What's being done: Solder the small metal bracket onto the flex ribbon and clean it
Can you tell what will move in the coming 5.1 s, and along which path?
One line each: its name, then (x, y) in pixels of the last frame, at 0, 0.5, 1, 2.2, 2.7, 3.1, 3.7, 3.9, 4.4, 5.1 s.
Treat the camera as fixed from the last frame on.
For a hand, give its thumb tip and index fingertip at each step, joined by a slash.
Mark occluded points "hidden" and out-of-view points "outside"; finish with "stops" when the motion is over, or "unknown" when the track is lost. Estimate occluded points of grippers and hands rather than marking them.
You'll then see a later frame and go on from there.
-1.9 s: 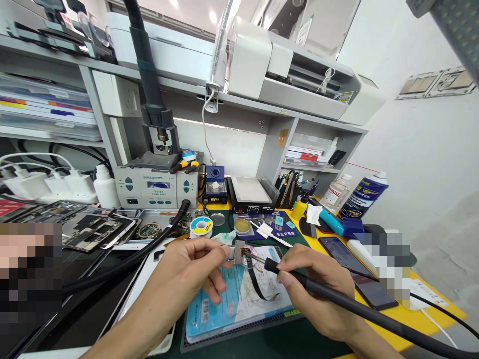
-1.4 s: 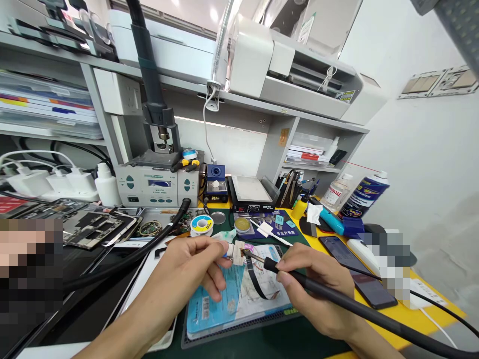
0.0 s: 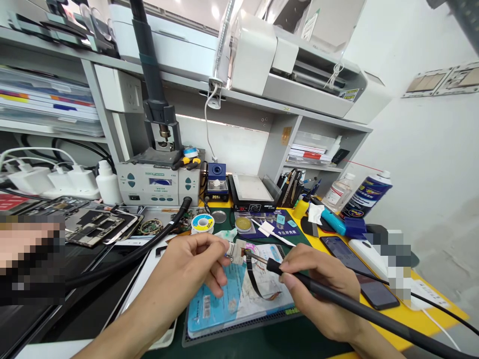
black soldering iron: (315, 287) (315, 286) (314, 287) (315, 267) (315, 268) (314, 268) (319, 262) stops
left hand: (232, 236)/(229, 261) (233, 237)/(230, 261) (233, 237)/(230, 263) (231, 238)/(231, 262) (233, 239)/(232, 262) (233, 238)/(232, 262) (240, 246)/(234, 262) stops
right hand: (287, 276)/(284, 275) (286, 276)/(283, 273) (284, 276)/(282, 274) (287, 253)/(289, 266) (287, 253)/(288, 266) (285, 251)/(289, 267) (290, 247)/(293, 262) (291, 250)/(294, 265) (292, 249)/(297, 265) (292, 246)/(296, 263)

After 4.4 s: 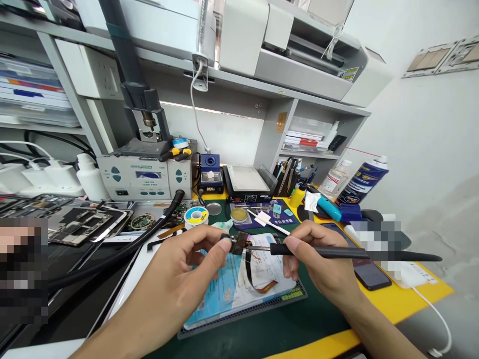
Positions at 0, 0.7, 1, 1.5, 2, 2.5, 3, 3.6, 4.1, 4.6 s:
black soldering iron: (317, 251) (316, 249) (317, 249) (317, 245) (314, 256) (311, 271) (309, 282) (314, 251) (313, 245) (311, 256)
black and orange flex ribbon: (252, 282) (252, 283) (251, 282) (252, 283) (256, 277) (256, 273) stops
left hand: (234, 242)/(228, 248) (233, 238)/(228, 251) (233, 238)/(227, 248) (233, 237)/(230, 246) (230, 234)/(229, 256) (229, 233)/(228, 255) (228, 233)/(227, 251) (230, 235)/(228, 250) stops
right hand: (287, 237)/(292, 253) (287, 235)/(291, 252) (287, 235)/(292, 250) (289, 233)/(293, 250) (286, 247)/(288, 249) (285, 261)/(287, 263) (281, 275)/(283, 270) (289, 239)/(292, 252) (286, 233)/(290, 249) (283, 247)/(286, 255)

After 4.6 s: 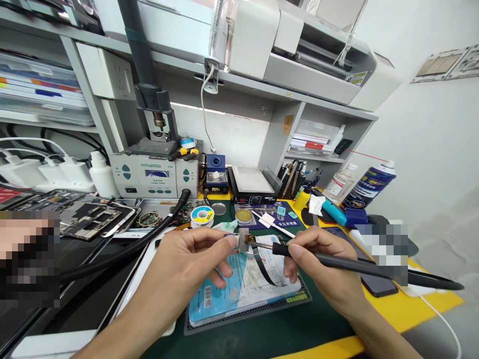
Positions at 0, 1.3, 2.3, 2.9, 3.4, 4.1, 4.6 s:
black soldering iron: (318, 258) (314, 284) (309, 249) (310, 248) (310, 250) (312, 251) (314, 248)
small metal bracket: (242, 240) (238, 237) (254, 238) (257, 241) (257, 242) (257, 244) (251, 240)
black and orange flex ribbon: (263, 269) (263, 269) (280, 268) (288, 271) stops
left hand: (242, 236)/(238, 251) (237, 232)/(234, 243) (248, 237)/(247, 243) (248, 241)/(251, 246) (247, 240)/(250, 254) (249, 240)/(251, 247) (244, 237)/(245, 250)
right hand: (290, 249)/(293, 256) (285, 274)/(287, 272) (273, 245)/(271, 230) (275, 240)/(273, 228) (274, 240)/(272, 229) (275, 241)/(274, 230) (280, 238)/(278, 223)

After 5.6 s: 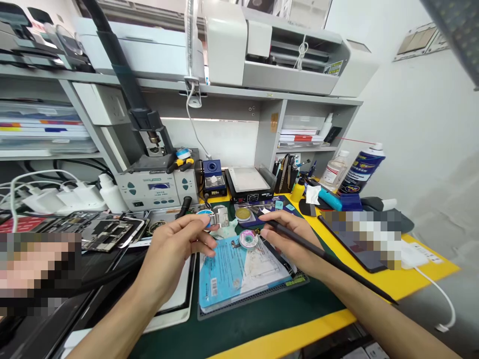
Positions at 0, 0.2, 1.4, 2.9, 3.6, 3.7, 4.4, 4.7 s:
black soldering iron: (296, 237) (287, 231) (300, 215) (294, 213) (286, 217) stops
small metal bracket: (221, 216) (215, 213) (236, 226) (232, 222) (227, 225) (225, 223) stops
black and orange flex ribbon: (277, 253) (271, 255) (251, 269) stops
left hand: (212, 217)/(213, 227) (202, 214)/(206, 221) (225, 229)/(226, 242) (224, 224)/(229, 239) (217, 219)/(220, 236) (215, 219)/(219, 235) (216, 220)/(214, 244) (214, 220)/(213, 242)
right hand: (263, 230)/(260, 222) (250, 230)/(247, 222) (281, 216)/(278, 218) (281, 216)/(277, 214) (275, 221)/(270, 217) (275, 219)/(269, 215) (274, 215)/(269, 212) (272, 214)/(268, 214)

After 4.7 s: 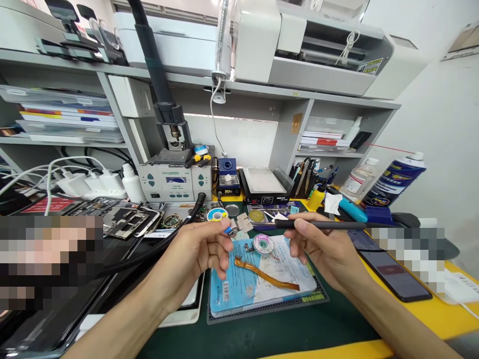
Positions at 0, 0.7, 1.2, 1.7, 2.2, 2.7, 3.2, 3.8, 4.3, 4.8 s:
black soldering iron: (312, 224) (312, 227) (312, 226) (307, 226) (299, 228) stops
left hand: (232, 220)/(231, 243) (235, 226)/(226, 248) (236, 226)/(226, 250) (239, 226)/(234, 248) (246, 228)/(244, 246) (250, 233)/(249, 256) stops
right hand: (297, 221)/(290, 219) (296, 223)/(291, 222) (297, 223)/(290, 220) (290, 223)/(283, 219) (289, 222)/(277, 217) stops

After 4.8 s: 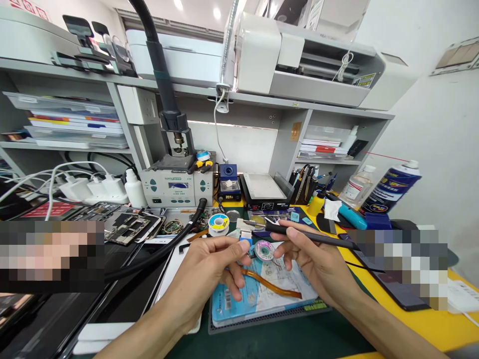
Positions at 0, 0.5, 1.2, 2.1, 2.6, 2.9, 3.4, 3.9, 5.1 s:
black soldering iron: (302, 235) (302, 238) (303, 235) (313, 234) (314, 233) (311, 233) (302, 242) (299, 245) (324, 257)
small metal bracket: (244, 229) (244, 230) (245, 230) (243, 226) (241, 224) (244, 237) (249, 252) (249, 257) (251, 240)
left hand: (253, 240)/(251, 261) (254, 239)/(250, 263) (254, 239)/(249, 262) (250, 237)/(245, 241) (242, 236)/(236, 246) (241, 238)/(233, 254) (244, 247)/(241, 261) (245, 249)/(239, 269) (238, 233)/(238, 253)
right hand: (290, 230)/(279, 220) (288, 230)/(278, 224) (289, 229)/(279, 223) (300, 227)/(291, 224) (301, 228)/(296, 228) (292, 233)/(292, 233) (288, 245)/(286, 244) (286, 250)/(284, 249) (301, 253)/(299, 255)

